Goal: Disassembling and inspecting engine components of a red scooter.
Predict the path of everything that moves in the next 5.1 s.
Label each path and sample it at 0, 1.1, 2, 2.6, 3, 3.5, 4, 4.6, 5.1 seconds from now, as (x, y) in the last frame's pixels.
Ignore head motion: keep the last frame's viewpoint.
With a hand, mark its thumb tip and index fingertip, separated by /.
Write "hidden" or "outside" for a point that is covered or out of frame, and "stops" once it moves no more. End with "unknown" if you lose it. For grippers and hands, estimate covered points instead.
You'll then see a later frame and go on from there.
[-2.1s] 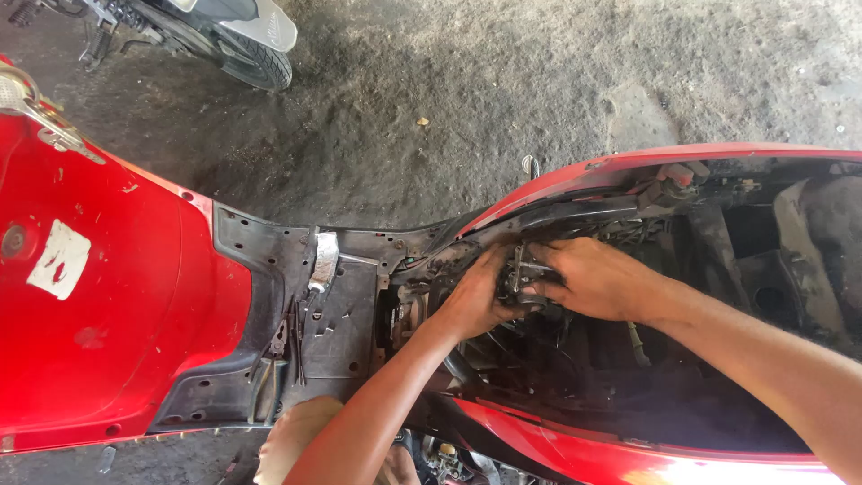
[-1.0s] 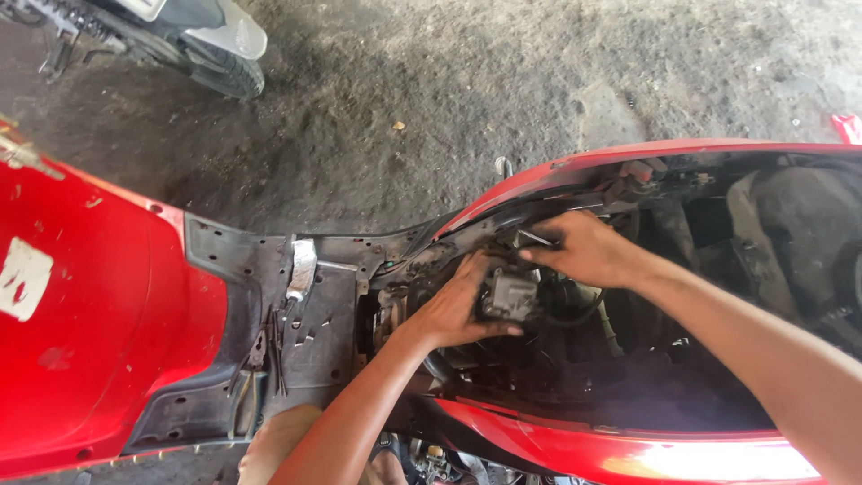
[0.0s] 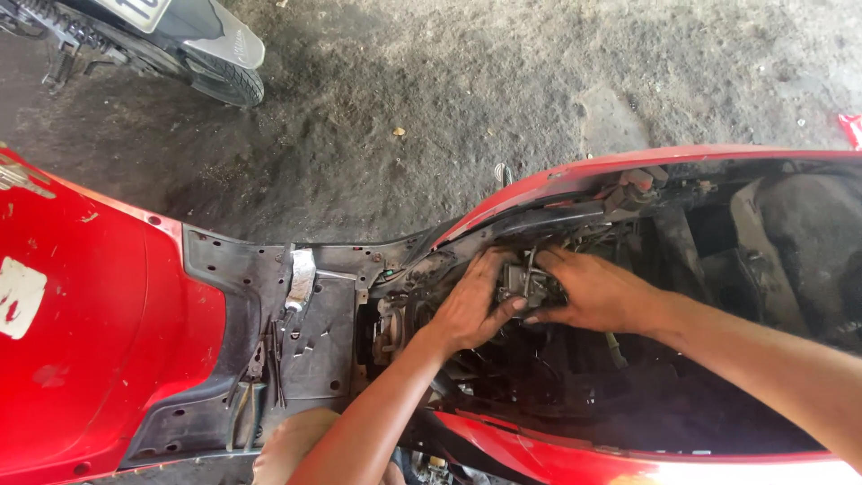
steel T-handle driver: (536, 271) (530, 274) (556, 239) (543, 358) (546, 313) (542, 321) (549, 308) (545, 356) (544, 353)
left hand: (525, 302)/(513, 254) (527, 302)/(516, 257) (527, 322)/(518, 252) (527, 322)/(522, 255) (526, 321)/(521, 254) (530, 321)/(523, 251) (528, 317)/(522, 249) (529, 321)/(519, 248) (530, 325)/(523, 251)
right hand: (534, 322)/(528, 266) (525, 314)/(523, 264) (565, 260)/(563, 236) (597, 355)/(565, 331) (595, 338)/(578, 326) (593, 339)/(574, 326) (589, 327)/(589, 317) (588, 343)/(580, 335) (583, 355)/(587, 345)

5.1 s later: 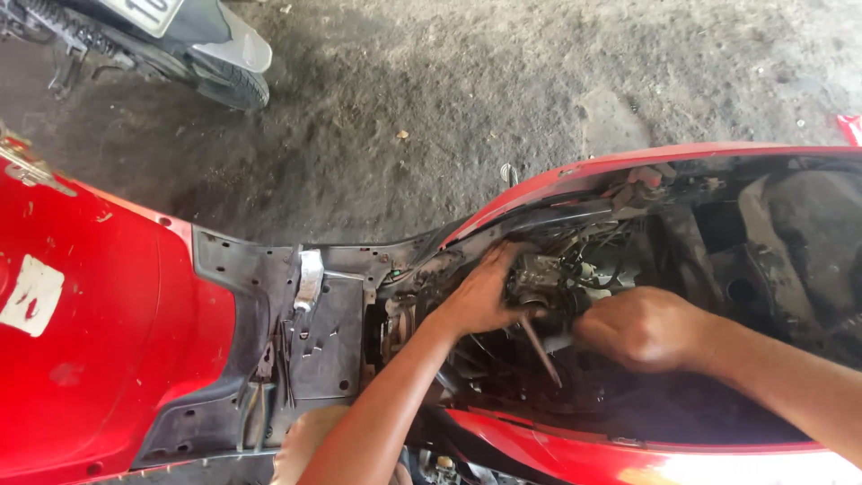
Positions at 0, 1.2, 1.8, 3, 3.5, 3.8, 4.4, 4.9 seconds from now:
metal carburetor bowl cover: (541, 273) (540, 274) (541, 272) (574, 240) (560, 245) (557, 246) hidden hidden
steel T-handle driver: (555, 344) (550, 305) (578, 268) (587, 203) (573, 226) (566, 235) (563, 239) (559, 247)
left hand: (540, 316)/(532, 244) (541, 317)/(530, 244) (541, 317)/(535, 243) (537, 329)/(526, 229) (528, 332)/(539, 243) (529, 329)/(539, 241) (530, 336)/(538, 240) (525, 335)/(531, 237)
right hand: (594, 344)/(597, 334) (576, 315)/(577, 304) (594, 292)/(605, 278) (589, 231)/(576, 224) (570, 255)/(561, 238) (563, 263)/(564, 243) (564, 284)/(553, 259) (566, 259)/(584, 252)

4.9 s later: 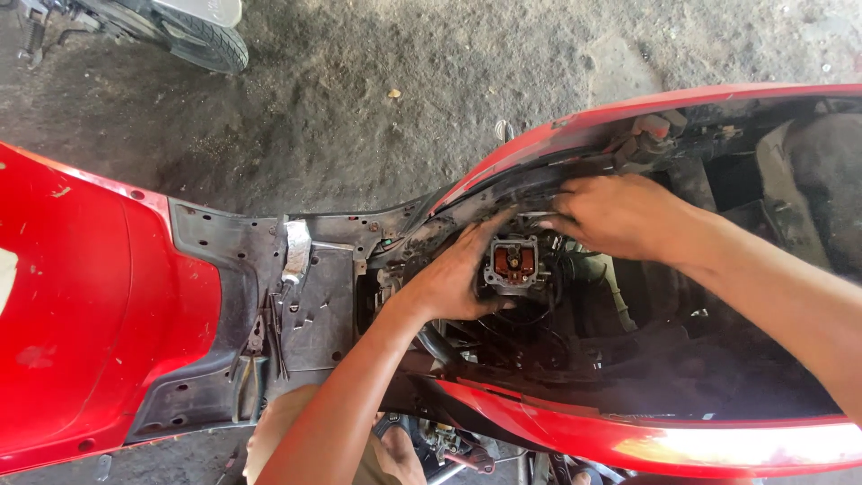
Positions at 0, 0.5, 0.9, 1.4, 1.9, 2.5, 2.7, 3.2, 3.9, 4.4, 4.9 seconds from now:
carburetor body: (515, 264) (514, 270) (515, 276) (518, 275) (516, 268) (552, 251) (570, 225) (578, 235) (574, 238) (572, 241) (514, 268)
steel T-handle driver: (544, 216) (642, 155) (563, 226) (554, 234) (541, 234) (541, 212) (381, 311) (366, 337) (342, 348) (320, 358) (320, 358)
combination pliers: (252, 360) (252, 360) (252, 360) (252, 360) (252, 360) (252, 360) (252, 360) (252, 360) (241, 342) outside (469, 355)
left hand: (506, 309)/(511, 205) (505, 315)/(507, 203) (505, 319)/(513, 210) (506, 320)/(513, 211) (508, 310)/(506, 209) (558, 285)/(527, 211) (558, 234)/(537, 197) (505, 252)/(472, 205) (400, 317)/(377, 281) (484, 246)/(464, 202) (535, 282)/(526, 228)
right hand: (550, 229)/(571, 221) (626, 171)/(629, 137) (552, 241)/(539, 228) (541, 253)/(525, 239) (536, 249)/(530, 235) (527, 230)/(529, 217) (400, 314)/(398, 299) (362, 333)/(372, 324) (291, 376)/(309, 360) (195, 313)/(180, 290) (599, 425)/(626, 390)

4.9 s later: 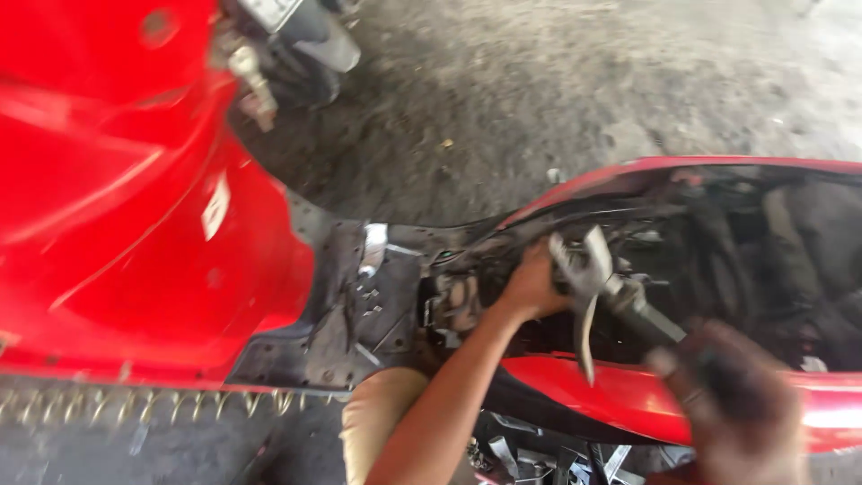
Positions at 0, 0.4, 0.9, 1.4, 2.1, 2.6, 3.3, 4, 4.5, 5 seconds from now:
combination pliers: (593, 286) (619, 354) (588, 296) (583, 287) (586, 280) (586, 282) (591, 287) (576, 291) (565, 289) (581, 291)
left hand: (583, 287)/(580, 242) (593, 310)/(579, 241) (574, 276)/(583, 248) (560, 238)/(578, 243) (569, 296)/(577, 248) stops
right hand: (663, 366)/(683, 341) (620, 421)/(619, 379) (552, 332)/(528, 319) (556, 315)/(532, 304) (567, 299)/(554, 319) (573, 303)/(568, 323) (586, 302)/(582, 321) (568, 314)/(541, 307) (561, 315)/(539, 303) (586, 302)/(576, 321)

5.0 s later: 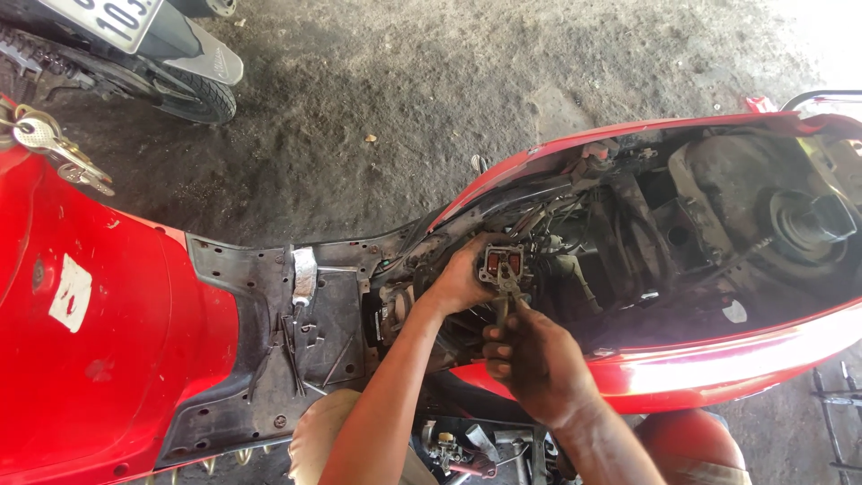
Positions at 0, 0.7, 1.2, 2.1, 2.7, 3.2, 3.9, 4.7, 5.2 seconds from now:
carburetor body: (504, 264) (547, 266) (573, 248) (524, 257) (529, 249) stops
combination pliers: (509, 299) (369, 336) (302, 376) (284, 356) stops
left hand: (513, 290)/(508, 242) (555, 304)/(547, 236) (505, 274)/(488, 227) (537, 292)/(520, 231) (547, 280)/(523, 224) stops
right hand: (523, 301)/(515, 325) (384, 365)/(413, 357) (320, 365)/(308, 356) (553, 255)/(543, 236) (529, 246)/(540, 233) (534, 241)/(546, 231) (540, 240)/(536, 232) stops

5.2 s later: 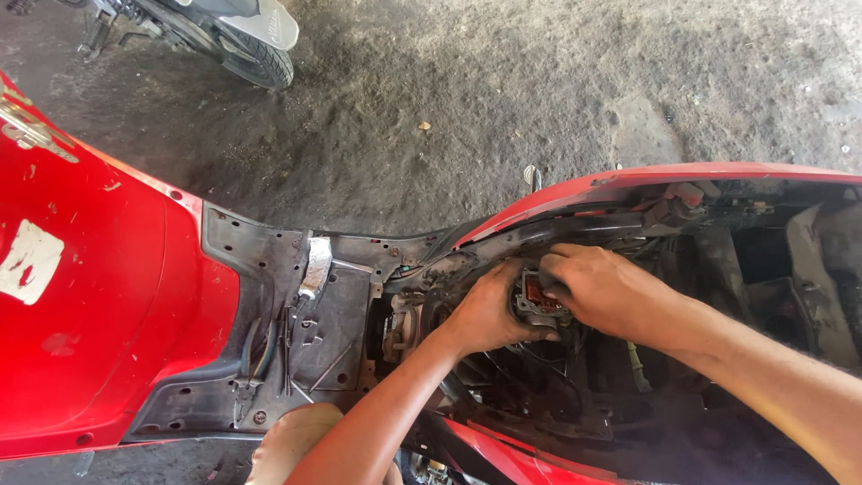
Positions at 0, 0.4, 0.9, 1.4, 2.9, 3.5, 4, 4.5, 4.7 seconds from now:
carburetor body: (540, 295) (541, 296) (541, 296) (541, 296) (546, 298) (552, 298) (561, 294) (600, 258) (584, 260)
small brass jet: hidden hidden hidden hidden hidden (538, 275) (541, 295) (612, 227) hidden
left hand: (553, 339)/(535, 266) (553, 338)/(537, 266) (553, 339)/(541, 266) (554, 340)/(538, 271) (555, 341)/(539, 269) (560, 340)/(549, 258) (582, 325)/(578, 269) (618, 286)/(555, 238) (590, 273)/(543, 239)
right hand: (550, 294)/(549, 276) (551, 295)/(555, 281) (547, 293)/(554, 275) (548, 295)/(550, 276) (561, 289)/(556, 268) (548, 273)/(533, 271) (552, 292)/(546, 294) (610, 224)/(598, 226) unknown

